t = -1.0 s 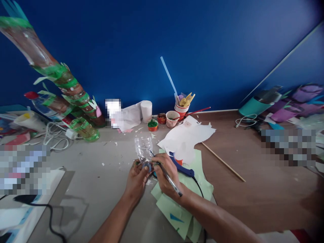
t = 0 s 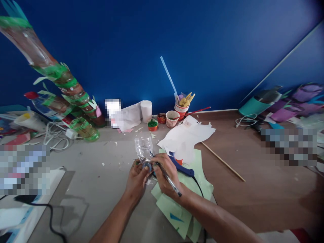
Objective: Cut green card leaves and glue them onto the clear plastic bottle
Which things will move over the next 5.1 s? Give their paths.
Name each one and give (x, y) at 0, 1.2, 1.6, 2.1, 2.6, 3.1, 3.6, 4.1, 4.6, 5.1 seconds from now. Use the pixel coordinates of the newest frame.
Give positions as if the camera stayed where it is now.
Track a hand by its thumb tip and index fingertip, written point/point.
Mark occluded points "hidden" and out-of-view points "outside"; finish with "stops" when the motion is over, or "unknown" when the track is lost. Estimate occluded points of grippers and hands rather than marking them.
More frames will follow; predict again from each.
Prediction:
clear plastic bottle with blue cap: (144, 150) (129, 146) (130, 146) (129, 146) (125, 147) (120, 148) (114, 148) (114, 147) (109, 147) (118, 147)
ballpoint pen: (167, 176) (153, 169) (138, 175) (138, 175) (138, 175) (138, 175) (138, 175) (138, 172) (130, 162) (135, 173)
black and teal scissors: (154, 173) (154, 173) (150, 165) (151, 167) (144, 188) stops
blue hot glue gun: (181, 168) (181, 168) (181, 168) (181, 168) (188, 177) (172, 173) (167, 178) (172, 190) stops
left hand: (149, 166)/(145, 161) (135, 160)/(135, 158) (136, 160)/(136, 158) (135, 160)/(133, 158) (130, 160)/(129, 158) (127, 161)/(125, 159) (123, 159)/(121, 158) (123, 159)/(121, 158) (120, 160)/(117, 159) (126, 160)/(125, 158)
right hand: (157, 167)/(151, 161) (156, 167)/(148, 159) (155, 165)/(151, 166) (156, 161)/(156, 167) (165, 153)/(160, 151) (177, 163)/(174, 162) (165, 172)/(163, 168) (136, 175)/(139, 165) (132, 168)/(133, 163) (156, 149)/(156, 152)

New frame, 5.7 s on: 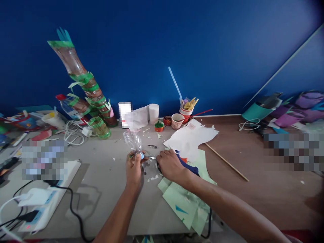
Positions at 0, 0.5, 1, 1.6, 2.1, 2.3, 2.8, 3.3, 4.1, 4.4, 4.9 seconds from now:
clear plastic bottle with blue cap: (134, 142) (135, 142) (130, 142) (129, 142) (131, 142) (130, 141) (136, 143) (140, 142) (145, 142) stops
black and teal scissors: (153, 159) (153, 157) (155, 159) (156, 159) (161, 159) stops
blue hot glue gun: (186, 166) (186, 166) (186, 166) (186, 166) (184, 158) (184, 158) (189, 161) (195, 160) (197, 155) stops
left hand: (139, 153)/(139, 153) (139, 153)/(138, 153) (136, 153)/(137, 152) (134, 152)/(136, 153) (137, 153)/(138, 153) (137, 153)/(138, 153) (141, 154)/(142, 154) (145, 155)/(144, 154) (151, 158)/(149, 155) stops
right hand: (161, 163)/(160, 162) (161, 163)/(159, 160) (164, 164)/(160, 161) (161, 163)/(160, 161) (185, 168)/(184, 160) (185, 168)/(182, 159) (192, 170)/(187, 161) (198, 170)/(194, 161) (197, 177)/(192, 168) (194, 193)/(185, 185) (186, 221)/(179, 194)

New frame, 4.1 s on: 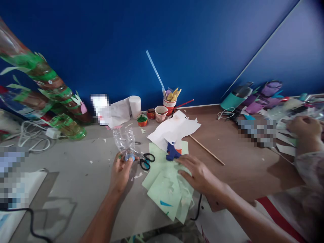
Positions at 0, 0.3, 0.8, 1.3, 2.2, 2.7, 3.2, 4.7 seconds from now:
clear plastic bottle with blue cap: (125, 140) (124, 141) (127, 142) (138, 146) hidden hidden (133, 138) (133, 138)
small light green card: (165, 193) (165, 193) (165, 193) (161, 171) (141, 149) (134, 161) (137, 162) (146, 164)
left hand: (132, 158)/(130, 154) (131, 157)/(129, 154) (133, 158)/(131, 154) (136, 161)/(129, 150) (136, 164)/(136, 153) (116, 164)/(127, 156) (134, 163)/(134, 160) (139, 163)/(144, 165)
right hand: (180, 170)/(175, 162) (178, 186)/(169, 179) (169, 218)/(163, 191) (174, 164)/(171, 166) (153, 145)/(156, 148) (148, 155)/(152, 155) (144, 168)/(146, 163) (147, 153)/(153, 158)

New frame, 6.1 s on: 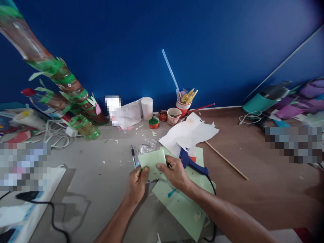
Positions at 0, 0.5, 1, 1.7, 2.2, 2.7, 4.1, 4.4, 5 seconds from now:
clear plastic bottle with blue cap: (147, 147) (147, 147) (147, 147) (147, 147) (147, 147) (147, 147) (147, 147) (157, 149) (153, 145)
small light green card: (153, 165) (148, 164) (155, 169) (159, 183) (160, 184) (162, 177) (126, 150) stops
left hand: (148, 167)/(150, 173) (142, 165)/(146, 166) (148, 168)/(152, 170) (149, 172)/(150, 179) (144, 171)/(142, 182) (152, 180)/(155, 177) (125, 157)/(129, 148) (131, 158)/(135, 154) (127, 157)/(132, 152)
right hand: (158, 163)/(162, 168) (159, 163)/(168, 170) (164, 159)/(167, 164) (162, 162)/(168, 172) (162, 162)/(169, 172) (168, 153)/(175, 164) (155, 171)/(152, 159) (154, 173)/(150, 159) (161, 158)/(158, 151)

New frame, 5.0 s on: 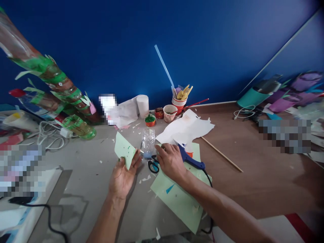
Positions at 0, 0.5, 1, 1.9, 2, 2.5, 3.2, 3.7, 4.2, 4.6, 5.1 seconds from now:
black and teal scissors: (150, 161) (149, 161) (148, 162) (146, 180) (147, 178) (159, 148) (162, 146) (160, 152) (152, 166) stops
small light green card: (125, 149) (114, 149) (119, 148) (137, 156) (136, 156) (134, 152) (147, 158) (129, 151) (117, 150) (121, 150) (118, 149)
left hand: (124, 156)/(129, 151) (116, 154)/(120, 152) (119, 155)/(122, 153) (136, 165)/(137, 160) (134, 164)/(135, 161) (136, 159)/(136, 159) (142, 167)/(144, 166) (131, 158)/(130, 158) (120, 154)/(120, 159) stops
right hand: (158, 155)/(155, 148) (156, 166)/(154, 161) (158, 166)/(157, 163) (145, 183)/(144, 173) (145, 182)/(143, 171) (162, 157)/(156, 148) (158, 158)/(159, 146) (168, 159)/(156, 155) (163, 171)/(150, 173) (163, 169)/(157, 173) (164, 170)/(154, 174)

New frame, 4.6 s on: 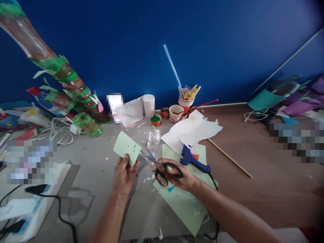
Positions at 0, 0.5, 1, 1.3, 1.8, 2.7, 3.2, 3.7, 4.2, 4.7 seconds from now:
black and teal scissors: (158, 164) (158, 165) (158, 162) (158, 161) (158, 159) (168, 149) (161, 161) (160, 160) (161, 159) (161, 162)
small light green card: (127, 148) (124, 147) (130, 148) (134, 149) (135, 150) (128, 148) stops
left hand: (129, 154)/(128, 155) (127, 153)/(126, 155) (132, 155)/(131, 154) (136, 156)/(135, 157) (137, 156)/(136, 155) (130, 155)/(128, 154) (131, 155)/(129, 152) (131, 155)/(129, 152) (128, 155)/(127, 152) (130, 154)/(130, 153)
right hand: (169, 169)/(162, 173) (169, 170)/(160, 173) (170, 168)/(157, 169) (171, 166)/(157, 167) (169, 165)/(162, 168) (182, 158)/(169, 157) (176, 167)/(166, 170) (173, 165)/(164, 168) (173, 163)/(161, 166) (174, 165)/(160, 169)

